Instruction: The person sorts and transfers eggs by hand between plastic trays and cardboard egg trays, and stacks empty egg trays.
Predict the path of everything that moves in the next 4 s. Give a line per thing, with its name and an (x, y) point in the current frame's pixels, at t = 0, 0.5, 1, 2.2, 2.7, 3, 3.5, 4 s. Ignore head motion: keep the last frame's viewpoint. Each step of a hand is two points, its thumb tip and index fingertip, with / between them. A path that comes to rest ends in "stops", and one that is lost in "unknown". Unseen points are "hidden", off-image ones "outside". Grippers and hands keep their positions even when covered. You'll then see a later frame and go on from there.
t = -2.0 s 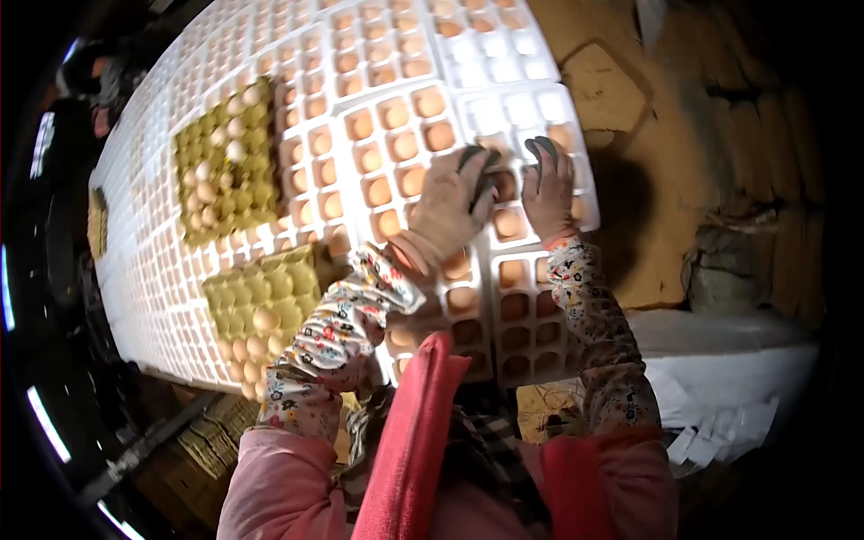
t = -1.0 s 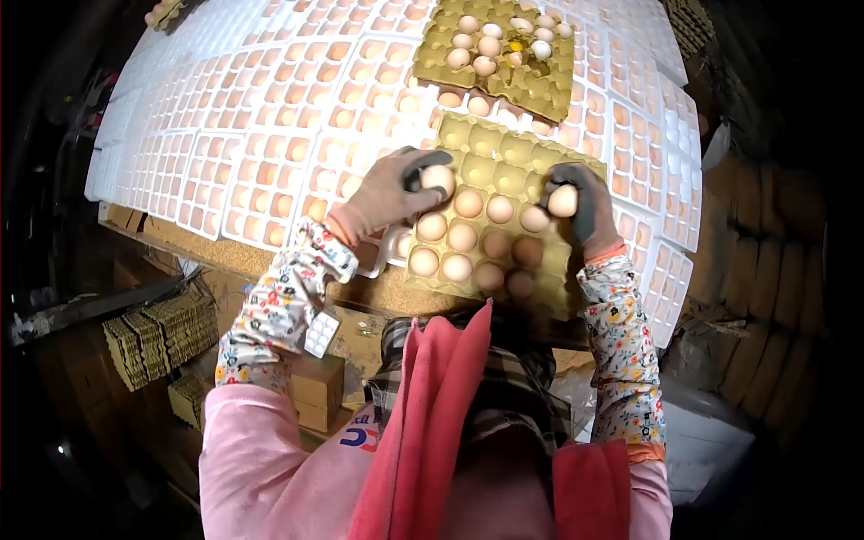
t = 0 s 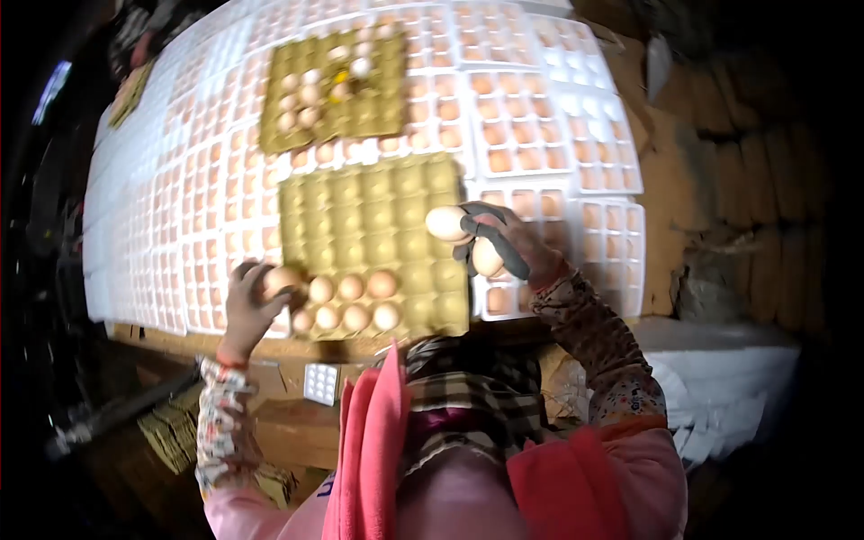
handful of brown eggs: (281, 283) (573, 88) (585, 53) hidden hidden hidden hidden hidden
handful of brown eggs: (463, 235) (608, 117) (618, 99) hidden hidden hidden hidden hidden
handful of brown eggs: (320, 305) hidden hidden (337, 298) (331, 285) (322, 282) (562, 70) (570, 59)
handful of brown eggs: (381, 285) hidden hidden (380, 288) (377, 314) (389, 302) (618, 95) (598, 62)
left hand: (286, 294)/(269, 267) (579, 114)/(580, 92) (600, 61)/(593, 45) (324, 305)/(310, 289) (318, 336)/(320, 303) (299, 276)/(325, 282) (579, 81)/(564, 56) (580, 70)/(576, 46)
right hand: (469, 219)/(453, 222) (605, 137)/(601, 112) (635, 98)/(630, 89) (350, 296)/(352, 261) (370, 333)/(365, 295) (389, 335)/(388, 297) (619, 97)/(619, 93) (603, 69)/(601, 52)

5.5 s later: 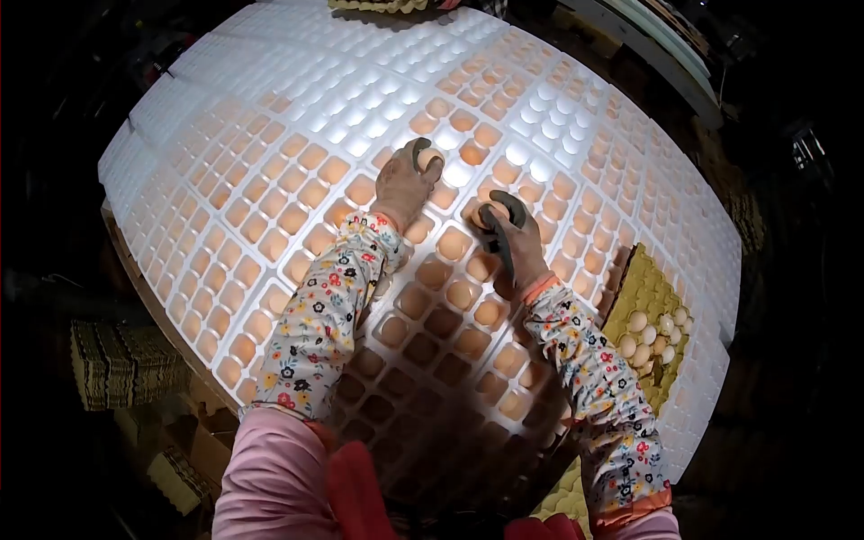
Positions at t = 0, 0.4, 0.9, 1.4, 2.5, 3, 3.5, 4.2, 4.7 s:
yellow-green cardboard egg tray: (567, 502) (567, 502) (583, 496) (453, 435) hidden hidden hidden hidden hidden
yellow-green cardboard egg tray: hidden hidden hidden (578, 499) (450, 437) (444, 409) (348, 424) (161, 234) (157, 206)
brown egg: (428, 159) (418, 124) hidden hidden hidden hidden hidden hidden hidden
brown egg: (486, 215) (509, 271) hidden hidden hidden hidden hidden hidden hidden
left hand: (439, 168)/(423, 154) (430, 132)/(421, 118) (524, 531)/(538, 497) (375, 485)/(356, 466) (460, 405)/(450, 367) (352, 440)/(338, 404) (259, 410)/(269, 384) (126, 225)/(133, 214) (120, 197)/(133, 187)
right hand: (496, 214)/(491, 206) (519, 275)/(517, 259) (602, 531)/(598, 527) outside/(611, 535) (441, 527)/(438, 519) (523, 467)/(524, 454) (316, 531)/(333, 514) (129, 267)/(144, 255) (120, 235)/(129, 232)

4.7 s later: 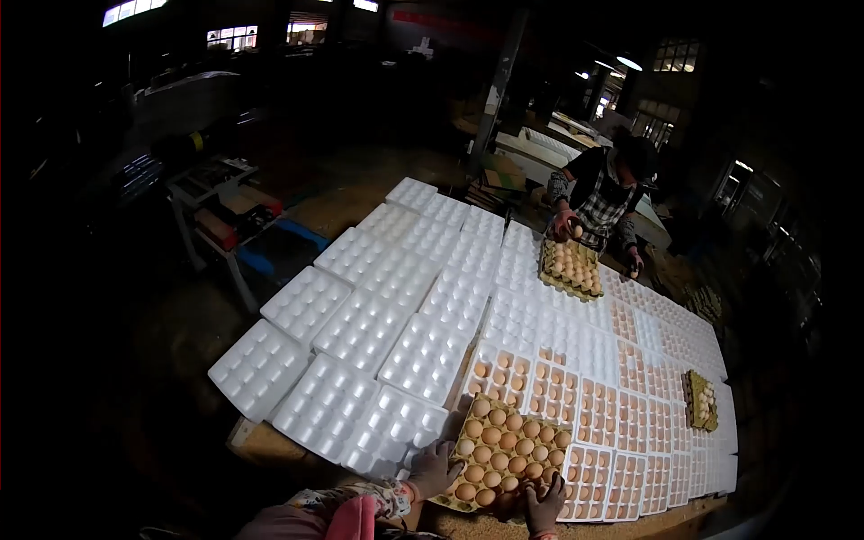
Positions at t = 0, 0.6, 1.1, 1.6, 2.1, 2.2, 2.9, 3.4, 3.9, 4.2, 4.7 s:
handful of brown eggs: hidden (449, 467) (461, 453) (465, 441) (390, 448) (393, 438) hidden hidden hidden hidden hidden
handful of brown eggs: hidden (473, 495) (487, 470) (479, 463) (410, 469) (414, 457) (418, 464) (418, 464) hidden hidden hidden
handful of brown eggs: hidden hidden hidden hidden hidden hidden (458, 406) (494, 412) (493, 334) (501, 322) (499, 328)
handful of brown eggs: hidden hidden hidden hidden hidden hidden (507, 437) (523, 416) (526, 340) (529, 329) (527, 340)
left hand: (456, 463)/(443, 447) (452, 463)/(454, 453) (455, 465)/(453, 443) (462, 451)/(468, 430) (381, 462)/(400, 448) (395, 441)/(406, 426) (481, 401)/(479, 395) (498, 421)/(503, 400) (487, 352)/(496, 337) (519, 320)/(511, 309) (532, 437)/(537, 422)
right hand: (529, 490)/(558, 477) (461, 501)/(473, 477) (487, 472)/(491, 466) (473, 481)/(477, 459) (403, 471)/(407, 465) (404, 459)/(410, 447) (508, 436)/(508, 432) (527, 426)/(529, 407) (525, 344)/(531, 342) (526, 322)/(526, 322) (554, 433)/(555, 408)

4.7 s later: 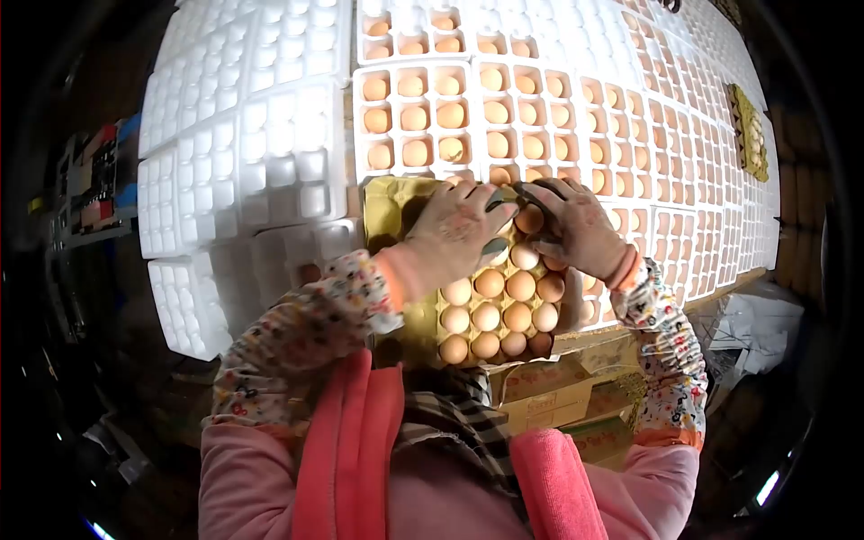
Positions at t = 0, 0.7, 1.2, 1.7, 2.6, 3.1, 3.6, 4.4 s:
handful of brown eggs: (494, 216) (453, 247) (507, 228) (562, 41) hidden hidden hidden hidden
handful of brown eggs: (535, 216) (563, 227) (566, 245) (623, 76) hidden hidden hidden hidden
handful of brown eggs: hidden hidden hidden hidden (480, 294) (461, 331) (447, 335) (419, 366)
handful of brown eggs: hidden hidden hidden hidden (558, 286) (526, 262) (521, 305) (480, 323)
left hand: (495, 249)/(500, 210) (464, 274)/(461, 225) (511, 281)/(510, 232) (562, 54)/(564, 30) (476, 292)/(484, 254) (461, 301)/(447, 280) (463, 316)/(456, 277) (439, 361)/(426, 318)
right hand: (536, 236)/(526, 186) (563, 241)/(558, 204) (571, 268)/(570, 239) (624, 82)/(629, 75) (556, 297)/(561, 247) (525, 271)/(524, 233) (522, 309)/(520, 275) (485, 348)/(485, 307)

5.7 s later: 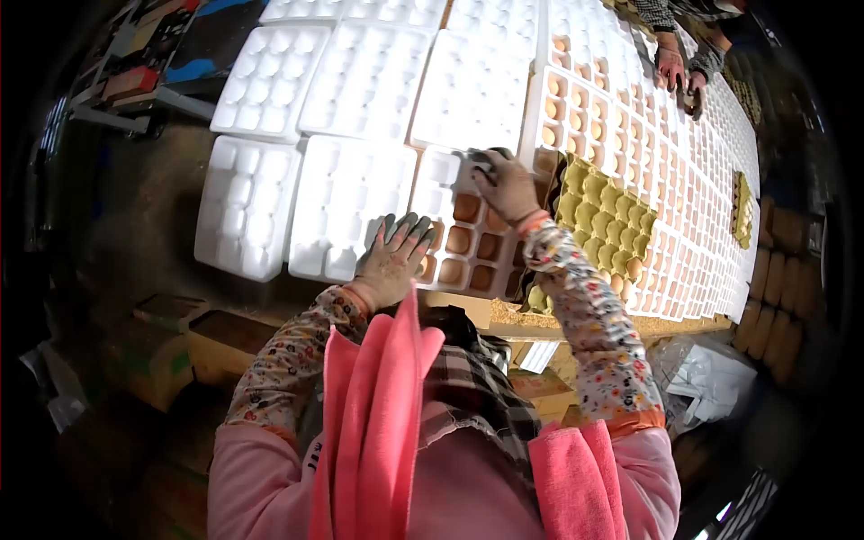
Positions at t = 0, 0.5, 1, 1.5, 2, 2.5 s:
handful of brown eggs: (427, 250) (456, 259) hidden hidden hidden hidden
handful of brown eggs: (481, 173) (526, 208) hidden hidden hidden hidden
handful of pale brown eggs: hidden (596, 288) (628, 273) (613, 287) (455, 203) (454, 164)
handful of brown eggs: hidden (627, 311) (645, 314) (656, 290) (616, 242) (515, 114)
left hand: (419, 273)/(426, 234) (579, 308)/(601, 278) (640, 264)/(633, 256) (626, 317)/(622, 291) (463, 240)/(464, 200) (447, 187)/(454, 157)
right hand: (475, 178)/(479, 159) (618, 318)/(635, 299) (642, 310)/(647, 296) (654, 299)/(655, 278) (623, 251)/(615, 226) (500, 111)/(502, 103)

